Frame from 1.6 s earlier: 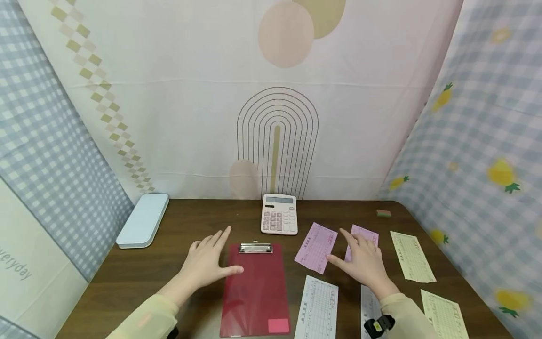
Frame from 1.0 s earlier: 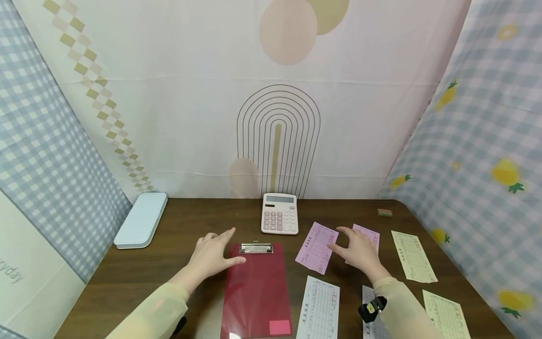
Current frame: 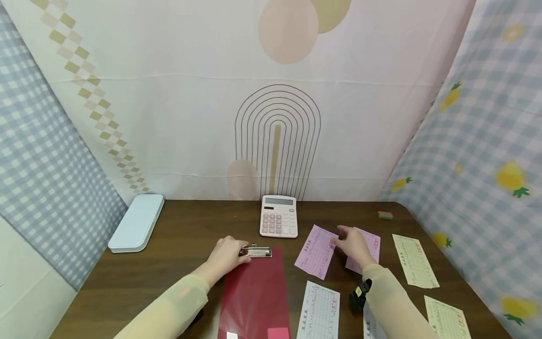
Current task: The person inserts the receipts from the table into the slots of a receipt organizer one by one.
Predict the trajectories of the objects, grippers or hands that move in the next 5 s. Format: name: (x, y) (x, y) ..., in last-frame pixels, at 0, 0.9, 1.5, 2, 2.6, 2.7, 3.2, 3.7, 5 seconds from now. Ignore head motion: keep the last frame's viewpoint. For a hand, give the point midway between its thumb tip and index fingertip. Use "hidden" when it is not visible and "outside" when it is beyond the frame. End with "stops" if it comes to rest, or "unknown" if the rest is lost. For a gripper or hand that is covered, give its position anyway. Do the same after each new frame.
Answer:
pink receipt: (316, 251) (315, 252) (314, 255) (316, 255) (308, 242) (307, 240) (296, 252) (276, 277) (256, 272)
right hand: (336, 233) (328, 235) (330, 235) (334, 235) (334, 224) (332, 225) (323, 238) (301, 259) (280, 264)

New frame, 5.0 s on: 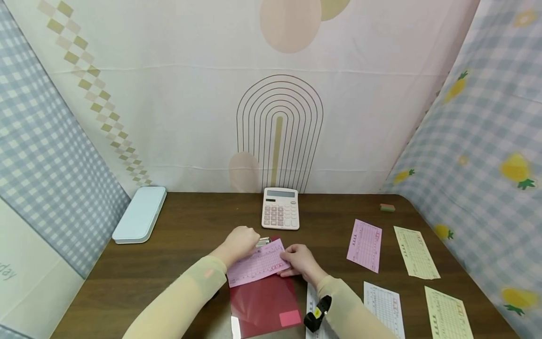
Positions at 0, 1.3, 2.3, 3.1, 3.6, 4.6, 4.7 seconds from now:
right hand: (282, 256) (283, 251) (282, 250) (283, 250) (284, 249) (312, 240) (316, 240)

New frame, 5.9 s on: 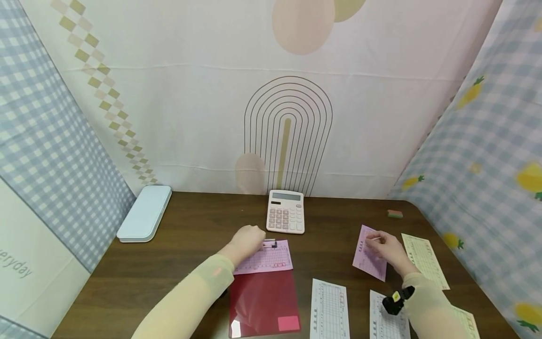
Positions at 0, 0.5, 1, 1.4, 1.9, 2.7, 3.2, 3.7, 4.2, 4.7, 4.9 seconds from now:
pink receipt: (371, 252) (371, 252) (371, 253) (371, 253) (373, 250) (373, 255) (370, 253) (364, 248) (360, 244) (355, 240) (353, 241)
right hand: (369, 239) (377, 239) (382, 236) (383, 236) (385, 237) (382, 238) (382, 238) (385, 240) (383, 242) (377, 240) (375, 239)

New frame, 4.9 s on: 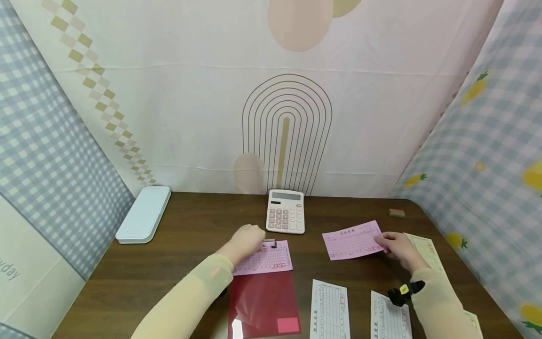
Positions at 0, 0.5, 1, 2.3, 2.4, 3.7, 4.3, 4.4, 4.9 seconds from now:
pink receipt: (354, 241) (352, 239) (339, 245) (309, 262) (308, 262) (279, 284) (272, 284) (270, 282) (266, 270)
right hand: (377, 239) (376, 238) (363, 241) (329, 258) (326, 258) (304, 276) (299, 274) (297, 272) (292, 264)

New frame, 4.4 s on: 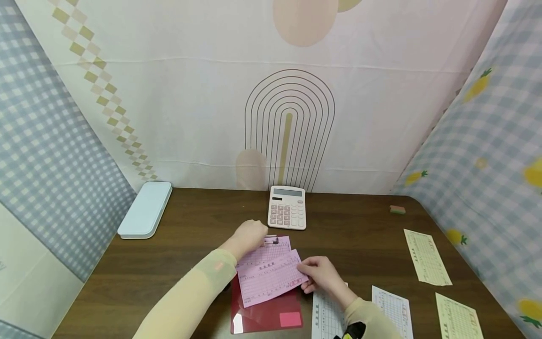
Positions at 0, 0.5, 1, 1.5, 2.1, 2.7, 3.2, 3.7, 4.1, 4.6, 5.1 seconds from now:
pink receipt: (272, 278) (268, 266) (264, 258) (264, 258) stops
right hand: (298, 267) (294, 259) (289, 257) (290, 254) (292, 250) (290, 249) (289, 249) (290, 250) (298, 244) (312, 244) (346, 243)

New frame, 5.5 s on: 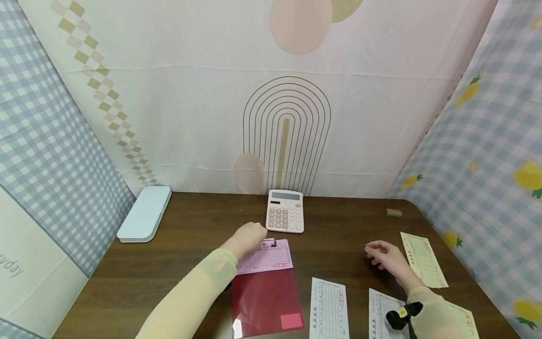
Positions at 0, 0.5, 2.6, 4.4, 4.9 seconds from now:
pale yellow receipt: (423, 260) (423, 260) hidden hidden (390, 246)
right hand: (368, 247) (388, 248) unknown

